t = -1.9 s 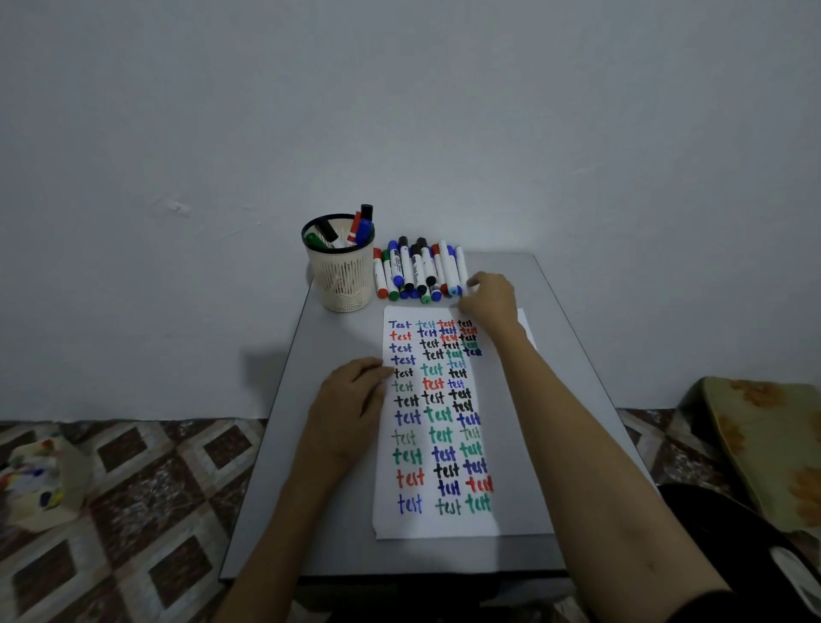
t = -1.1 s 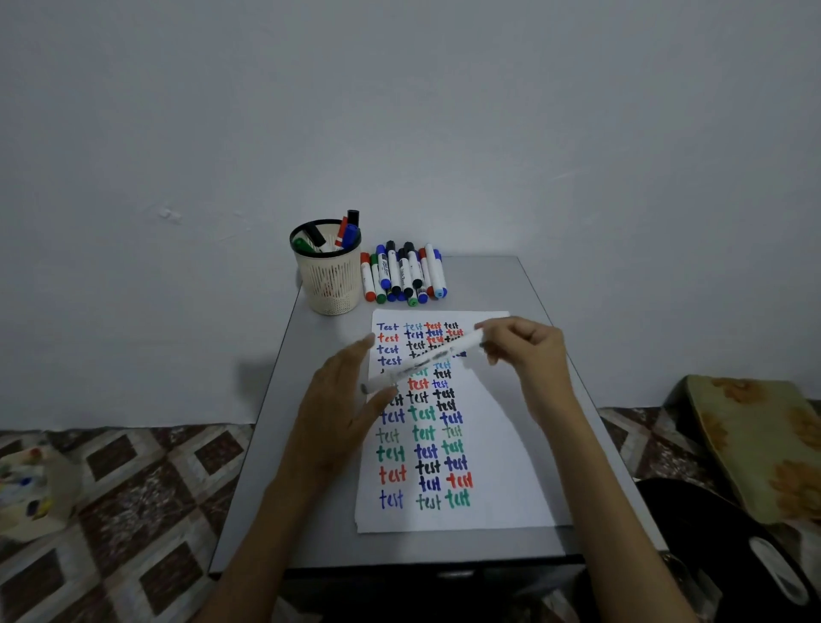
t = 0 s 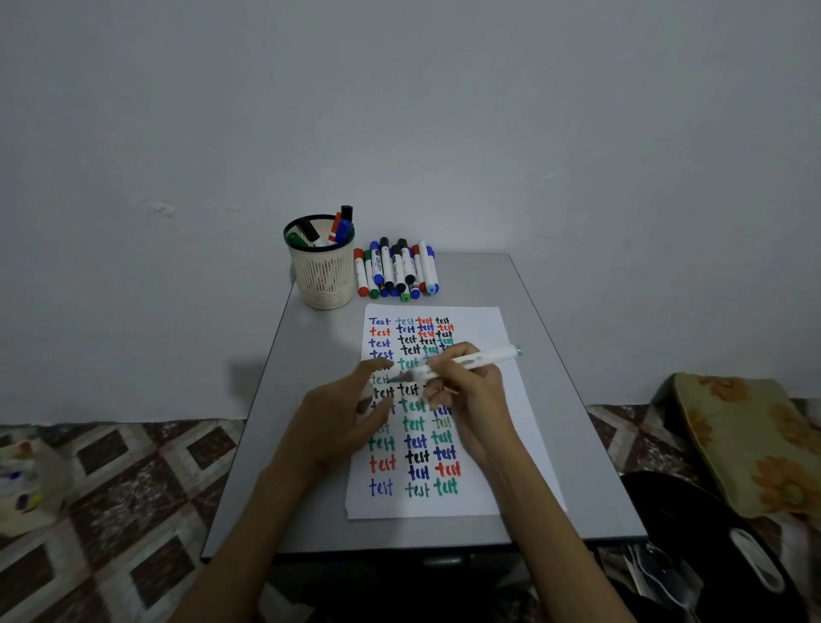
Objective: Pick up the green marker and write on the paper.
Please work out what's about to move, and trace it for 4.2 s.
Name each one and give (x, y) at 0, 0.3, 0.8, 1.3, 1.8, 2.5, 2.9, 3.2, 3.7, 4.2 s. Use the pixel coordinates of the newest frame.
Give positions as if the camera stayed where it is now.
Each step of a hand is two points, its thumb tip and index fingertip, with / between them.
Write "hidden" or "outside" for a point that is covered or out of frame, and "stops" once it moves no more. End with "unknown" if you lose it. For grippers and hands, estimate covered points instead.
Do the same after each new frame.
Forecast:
white marker with green ends: (459, 364) (519, 333) (495, 315) (491, 316) (490, 317) (506, 316) (499, 316) (498, 316) (501, 315) (519, 322)
white cap of green marker: (367, 402) (374, 381) stops
left hand: (391, 396)/(390, 364) (381, 381)/(379, 368) stops
right hand: (430, 363)/(435, 363) (481, 322)/(486, 316) (452, 325)/(466, 326) (449, 332)/(462, 330) (452, 335)/(465, 331) (467, 329)/(480, 326) (459, 330)/(475, 328) (458, 335)/(473, 329) (464, 329)/(479, 328) (472, 303)/(488, 309)

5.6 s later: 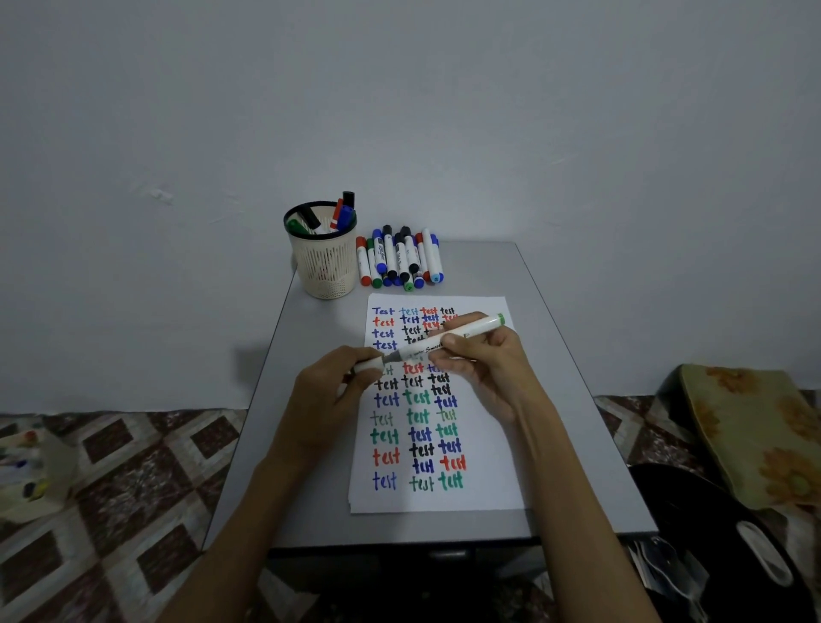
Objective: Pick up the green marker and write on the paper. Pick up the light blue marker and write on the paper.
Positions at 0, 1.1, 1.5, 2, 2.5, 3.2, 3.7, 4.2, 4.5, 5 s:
white marker with green ends: (446, 338) (424, 366) (398, 312) (320, 158) (336, 216) stops
white marker with light blue ends: (431, 254) (431, 254) (431, 254) (431, 254) (439, 252) (452, 249) (409, 341) (426, 344) (514, 311) (502, 311)
white cap of green marker: (368, 365) (374, 376) (362, 317) hidden hidden hidden hidden hidden hidden hidden
white cap of light blue marker: hidden hidden hidden hidden hidden hidden (368, 359) (385, 369) (373, 369) (356, 369)
left hand: (377, 369)/(377, 354) (376, 380)/(374, 368) (361, 354)/(348, 316) (358, 362)/(365, 346) (358, 361)/(364, 342) (369, 360)/(354, 326) (376, 362)/(374, 351) (390, 375)/(391, 360) (367, 367)/(370, 344) (367, 370)/(370, 358)
right hand: (442, 344)/(440, 329) (425, 371)/(434, 361) (415, 312)/(405, 296) (325, 177)/(337, 82) (386, 197)/(379, 174) (469, 245)/(471, 241) (411, 324)/(413, 327) (401, 343)/(414, 338) (487, 295)/(484, 289) (452, 320)/(470, 324)

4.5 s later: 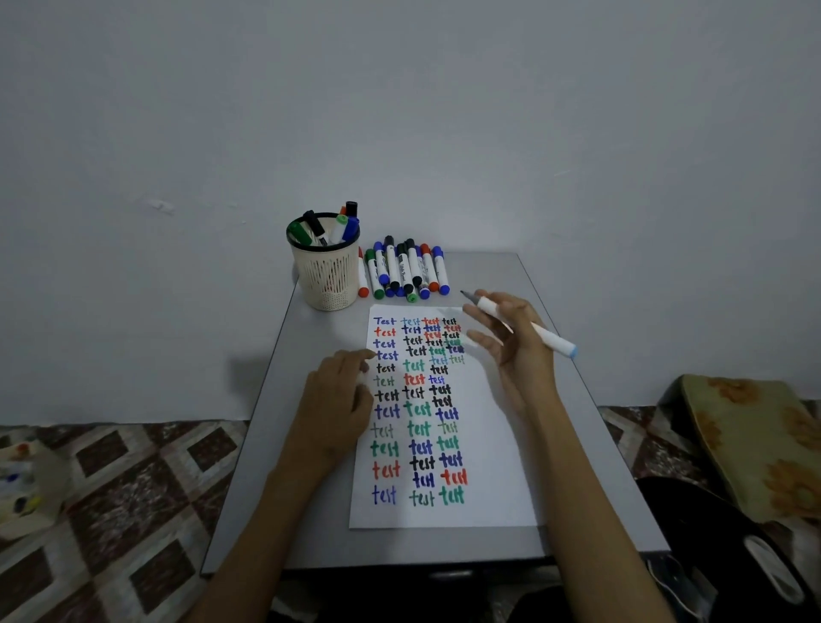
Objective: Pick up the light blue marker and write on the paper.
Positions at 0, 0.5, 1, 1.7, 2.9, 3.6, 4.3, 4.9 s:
white marker with light blue ends: (520, 324) (507, 323) (499, 320) (497, 323) (497, 320) (497, 318) (469, 332) (438, 351)
white cap of light blue marker: (377, 383) (358, 382) (358, 382) (357, 384) (356, 383) (356, 383) (360, 376) (366, 376)
left hand: (370, 380)/(373, 357) (370, 383)/(372, 370) (369, 383)/(372, 375) (370, 382)/(373, 376) (367, 383)/(371, 376) (366, 384)/(369, 366) (373, 376)/(369, 352) (372, 381)/(373, 362)
right hand: (491, 307)/(488, 301) (456, 332)/(474, 336) (453, 340)/(468, 338) (453, 341)/(467, 338) (454, 344)/(472, 340) (458, 342)/(476, 339) (443, 332)/(435, 325) (417, 357)/(425, 349)

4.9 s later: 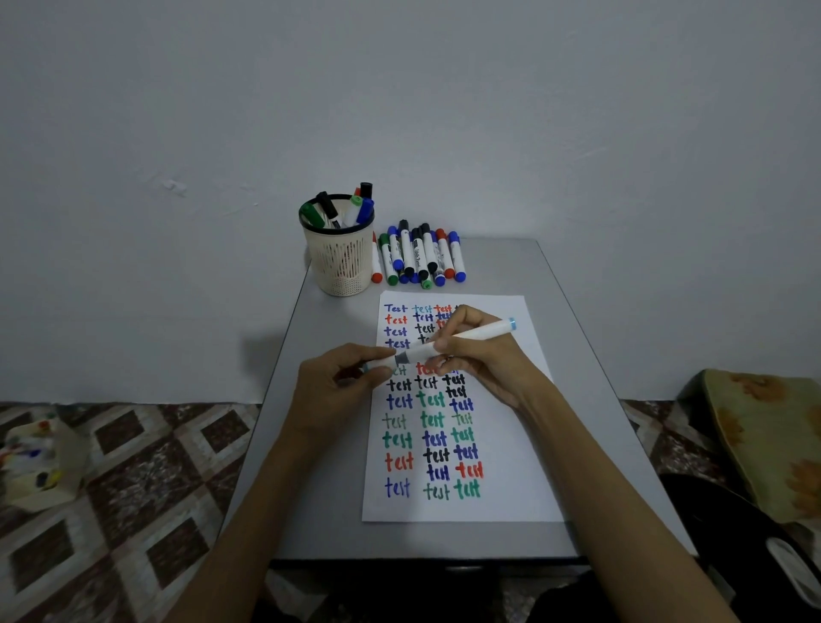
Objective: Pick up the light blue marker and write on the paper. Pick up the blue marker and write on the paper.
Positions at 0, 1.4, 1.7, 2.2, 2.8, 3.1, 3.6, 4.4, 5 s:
white marker with light blue ends: (455, 340) (399, 342) (375, 154) (357, 185) (340, 216) stops
blue whiteboard marker: (457, 257) (457, 257) (457, 257) (457, 257) (456, 253) (484, 242) (406, 336) (464, 317) (521, 323)
white cap of light blue marker: (380, 365) (357, 344) (372, 94) hidden hidden hidden hidden hidden hidden
blue marker cap: hidden hidden hidden hidden (454, 238) (464, 248) (435, 286) (372, 367) (373, 363)
left hand: (386, 370)/(387, 350) (370, 358)/(356, 320) (373, 364)/(367, 327) (375, 357)/(376, 334) (376, 357)/(376, 334) (378, 359)/(374, 333) (394, 359)/(392, 339) (401, 361)/(397, 331) (391, 363)/(382, 342)
right hand: (433, 346)/(442, 338) (415, 356)/(401, 332) (370, 183)/(388, 101) (327, 192)/(330, 180) (456, 278)/(458, 266) (494, 236)/(498, 225) (424, 315)/(418, 315) (449, 306)/(454, 313) (466, 322)/(485, 331)

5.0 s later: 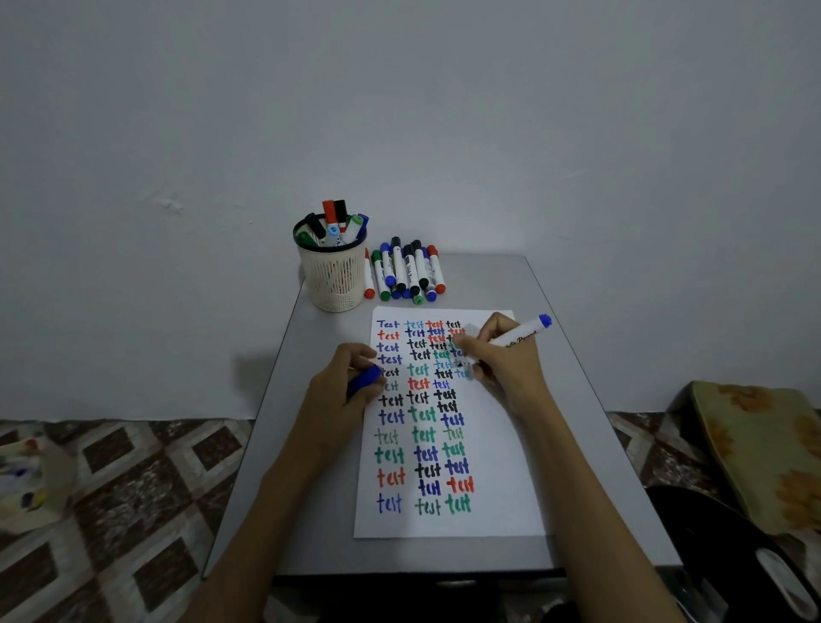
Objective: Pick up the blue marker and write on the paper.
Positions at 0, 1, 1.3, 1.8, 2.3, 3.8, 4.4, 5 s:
blue whiteboard marker: (508, 338) (492, 345) (498, 344) (502, 343) (498, 344) (422, 378) (410, 382) (392, 232)
blue marker cap: (366, 378) (370, 379) (371, 379) (370, 378) (370, 379) (373, 384) (369, 385) (372, 213)
left hand: (383, 378)/(374, 357) (383, 384)/(383, 367) (382, 384)/(382, 367) (383, 384)/(381, 367) (383, 384)/(382, 367) (383, 390)/(383, 373) (380, 391)/(379, 377) (358, 372)/(353, 336)
right hand: (456, 337)/(474, 345) (455, 356)/(474, 357) (457, 358)/(476, 359) (464, 357)/(477, 355) (464, 354)/(482, 355) (418, 384)/(424, 372) (406, 380)/(406, 376) (396, 238)/(386, 214)

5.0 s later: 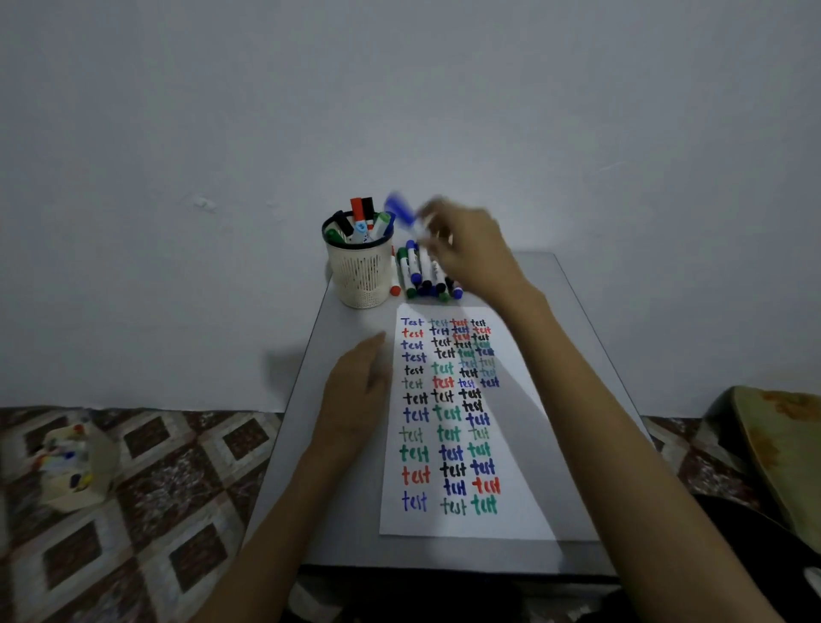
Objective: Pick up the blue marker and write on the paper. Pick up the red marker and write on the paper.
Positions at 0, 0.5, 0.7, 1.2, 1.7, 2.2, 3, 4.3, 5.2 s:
blue whiteboard marker: (421, 229) (366, 206) (366, 223) stops
red whiteboard marker: (463, 264) (463, 264) (463, 264) (473, 267) (470, 321) (457, 375) (456, 378) (526, 355) (532, 355)
left hand: (385, 368)/(380, 332) (393, 364)/(395, 341) (391, 364)/(395, 340) (391, 365)/(395, 341) (421, 368)/(395, 319) (431, 388)/(431, 380) (434, 388)/(429, 378) (412, 391)/(420, 360) (410, 391)/(419, 359)
right hand: (424, 235)/(414, 211) (368, 203)/(364, 183) (383, 194)/(377, 186) (470, 284)/(473, 274) (505, 317)/(498, 309) (436, 386)/(438, 373) (442, 385)/(442, 371) (481, 367)/(504, 369) (487, 367)/(507, 368)

